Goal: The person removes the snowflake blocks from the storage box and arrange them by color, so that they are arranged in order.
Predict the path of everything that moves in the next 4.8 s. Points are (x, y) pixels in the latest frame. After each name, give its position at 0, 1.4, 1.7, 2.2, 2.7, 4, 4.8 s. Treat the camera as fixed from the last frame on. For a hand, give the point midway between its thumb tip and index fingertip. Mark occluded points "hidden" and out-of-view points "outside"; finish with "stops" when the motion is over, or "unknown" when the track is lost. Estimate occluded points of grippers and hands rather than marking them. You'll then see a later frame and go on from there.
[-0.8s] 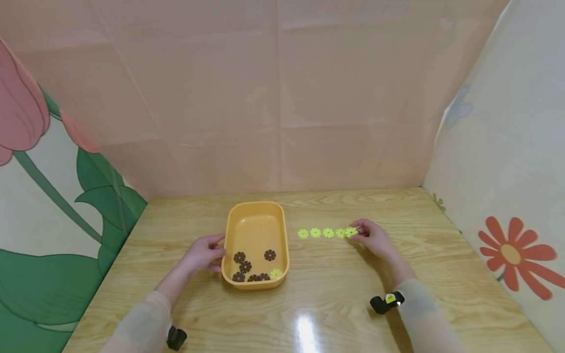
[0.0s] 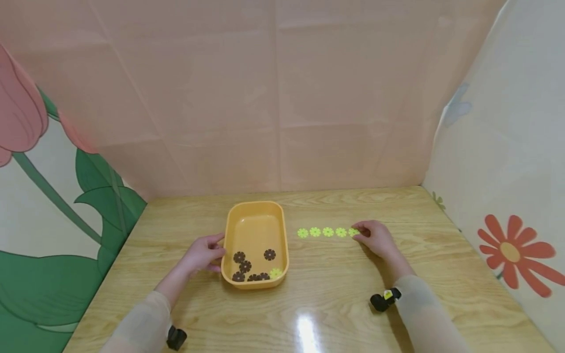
yellow snowflake block: (275, 273) (275, 273) (274, 273) (271, 273) (257, 263) stops
right hand: (364, 232) (271, 264) (272, 267) (268, 265) (260, 253) (265, 262) (266, 262)

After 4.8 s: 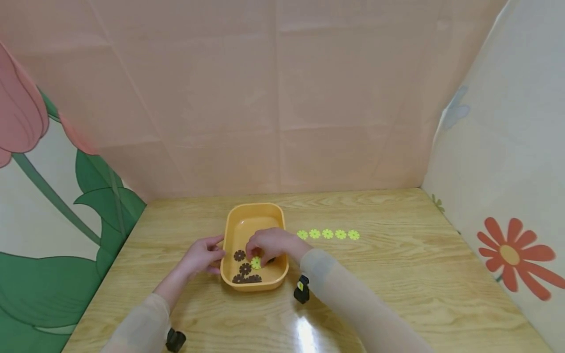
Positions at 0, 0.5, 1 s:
yellow snowflake block: (256, 263) (255, 264) (250, 251)
right hand: (266, 264) (264, 262) (261, 249)

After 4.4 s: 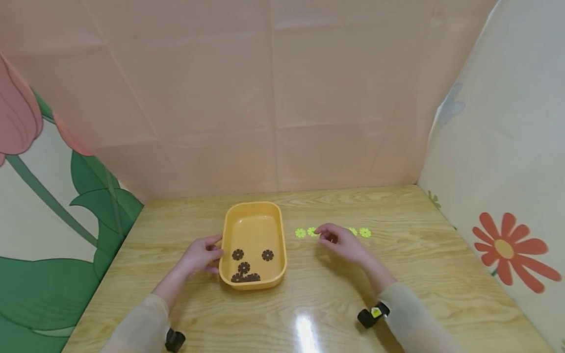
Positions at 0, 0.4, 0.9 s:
right hand: (328, 238) (283, 244) (253, 259)

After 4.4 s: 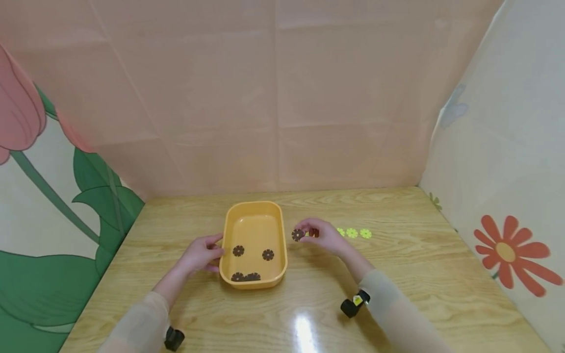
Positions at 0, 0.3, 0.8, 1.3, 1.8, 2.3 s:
brown snowflake block: (298, 234) (305, 251) (305, 255) stops
right hand: (307, 236) (314, 251) (313, 254) (313, 256) (317, 252) (299, 234)

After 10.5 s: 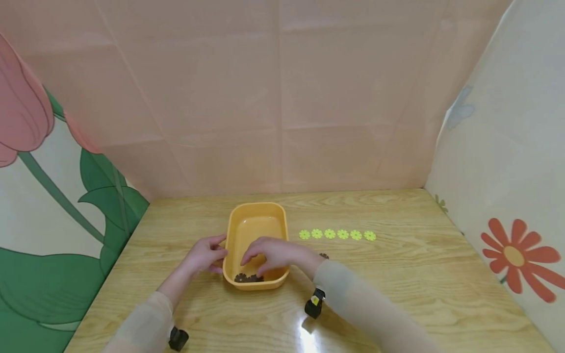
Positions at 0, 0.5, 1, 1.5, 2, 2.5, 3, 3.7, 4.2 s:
brown snowflake block: (250, 279) (250, 279) (248, 275) (246, 270) (247, 266) (247, 266) (244, 266) (275, 246) (328, 248)
right hand: (259, 271) (255, 277) (254, 276) (256, 270) (256, 267) (256, 266) (254, 264) (286, 243) (339, 246)

